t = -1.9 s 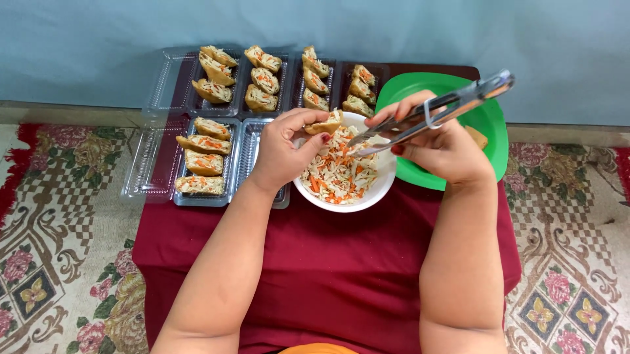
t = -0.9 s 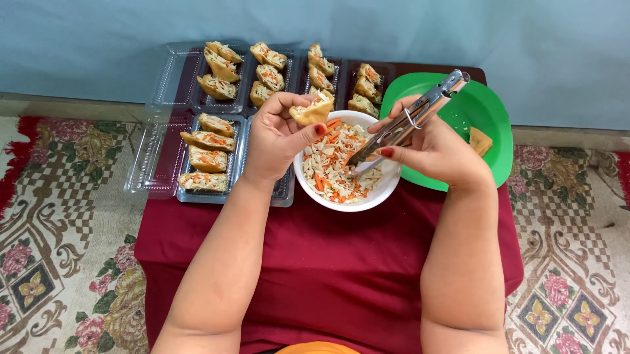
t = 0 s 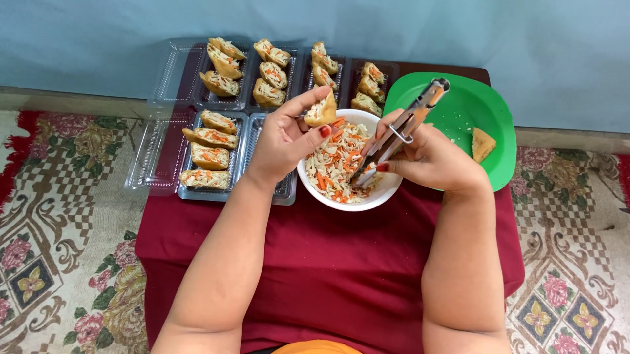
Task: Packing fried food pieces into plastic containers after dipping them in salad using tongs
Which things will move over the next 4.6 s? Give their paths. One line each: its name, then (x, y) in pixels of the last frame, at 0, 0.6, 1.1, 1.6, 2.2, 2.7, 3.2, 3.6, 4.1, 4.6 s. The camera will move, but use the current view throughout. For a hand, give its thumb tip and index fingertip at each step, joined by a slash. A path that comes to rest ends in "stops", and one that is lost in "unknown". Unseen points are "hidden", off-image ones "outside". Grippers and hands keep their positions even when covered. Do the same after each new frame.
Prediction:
metal tongs: (400, 132) (482, 90) (457, 91) (432, 110) (437, 111) (433, 119) (466, 110) (463, 103) (421, 122) (474, 103)
stuffed fried tofu triangle: (322, 110) (331, 115) (331, 122) (325, 117) (327, 118) (328, 121) (331, 120) (330, 118) (326, 115) (330, 121)
left hand: (332, 132)/(326, 89) (336, 148)/(318, 77) (345, 148)/(326, 104) (344, 142)/(321, 103) (347, 140)/(319, 100) (349, 143)/(325, 102) (345, 142)/(323, 101) (345, 140)/(325, 94) (338, 143)/(320, 91) (331, 148)/(330, 100)
right hand: (379, 166)/(377, 135) (439, 113)/(476, 76) (419, 107)/(455, 79) (379, 126)/(425, 95) (384, 116)/(431, 97) (375, 123)/(422, 104) (405, 113)/(456, 97) (409, 121)/(451, 91) (390, 146)/(400, 118) (425, 126)/(465, 90)

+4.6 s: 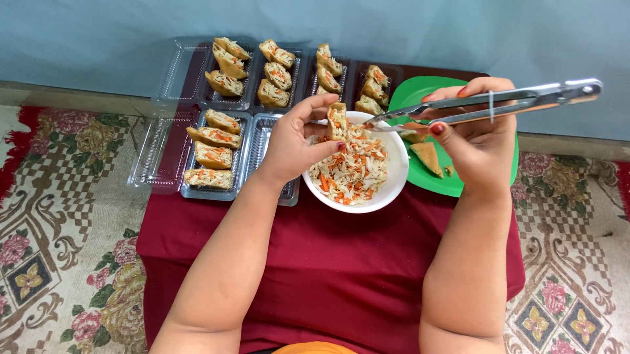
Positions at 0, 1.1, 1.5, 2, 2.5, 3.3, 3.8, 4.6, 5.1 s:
metal tongs: (482, 106) (459, 113) (458, 102) (462, 111) (459, 115) (465, 118) (470, 117) (452, 118) (454, 120)
stuffed fried tofu triangle: (337, 121) (347, 140) (341, 138) (340, 128) stops
left hand: (337, 149)/(337, 100) (349, 166)/(351, 119) (349, 166)/(347, 117) (352, 154)/(338, 108) stops
right hand: (432, 128)/(474, 94) (427, 130)/(448, 96) (442, 110)/(460, 84) (418, 124)/(454, 100) (412, 123)/(451, 103) (418, 128)/(454, 106) (423, 129)/(458, 106) (405, 128)/(443, 106) (405, 128)/(443, 108)

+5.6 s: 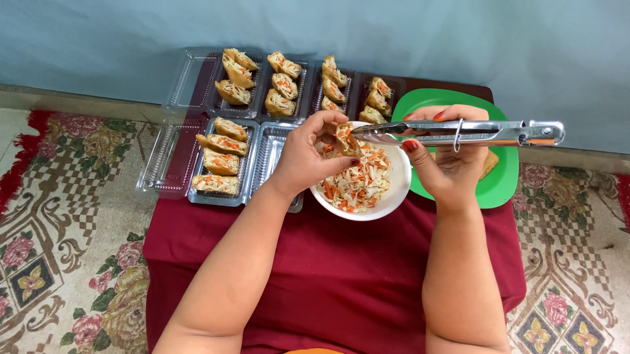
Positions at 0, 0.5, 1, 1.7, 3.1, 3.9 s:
metal tongs: (457, 133) (473, 128) (489, 114) (469, 115) (488, 117) (485, 116)
stuffed fried tofu triangle: (345, 140) (345, 139) (329, 121) (324, 137) (339, 125) (355, 142)
left hand: (360, 162)/(346, 122) (356, 163)/(348, 120) (329, 136)/(331, 93) (323, 124)/(328, 109) (347, 151)/(333, 104) (358, 165)/(346, 126)
right hand: (406, 138)/(445, 118) (422, 133)/(464, 112) (447, 119)/(483, 100) (426, 126)/(456, 102) (448, 134)/(474, 106) (446, 129)/(485, 99)

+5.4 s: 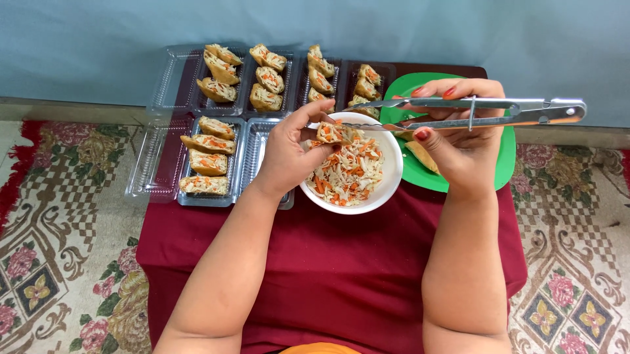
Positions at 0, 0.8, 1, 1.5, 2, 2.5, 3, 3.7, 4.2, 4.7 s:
metal tongs: (465, 113) (404, 129) (405, 134) (409, 118) (424, 135) (438, 141) (444, 136) (451, 137) (430, 157) (431, 162)
stuffed fried tofu triangle: (334, 135) (314, 126) (314, 127) (314, 132) (308, 133) (309, 135) (310, 134) (312, 134) (312, 132) (318, 126)
left hand: (335, 149)/(332, 105) (314, 130)/(318, 102) (312, 132)/(316, 106) (317, 135)/(324, 122) (313, 136)/(320, 122) (320, 140)/(322, 126) (320, 140)/(322, 126) (319, 138)/(321, 126) (319, 130)/(321, 112) (328, 142)/(326, 112)
right hand: (415, 132)/(457, 94) (382, 162)/(378, 129) (384, 166)/(374, 132) (386, 152)/(391, 124) (409, 165)/(395, 134) (397, 160)/(411, 136) (411, 158)/(429, 129) (411, 153)/(437, 122) (389, 173)/(402, 151) (405, 183)/(399, 155)

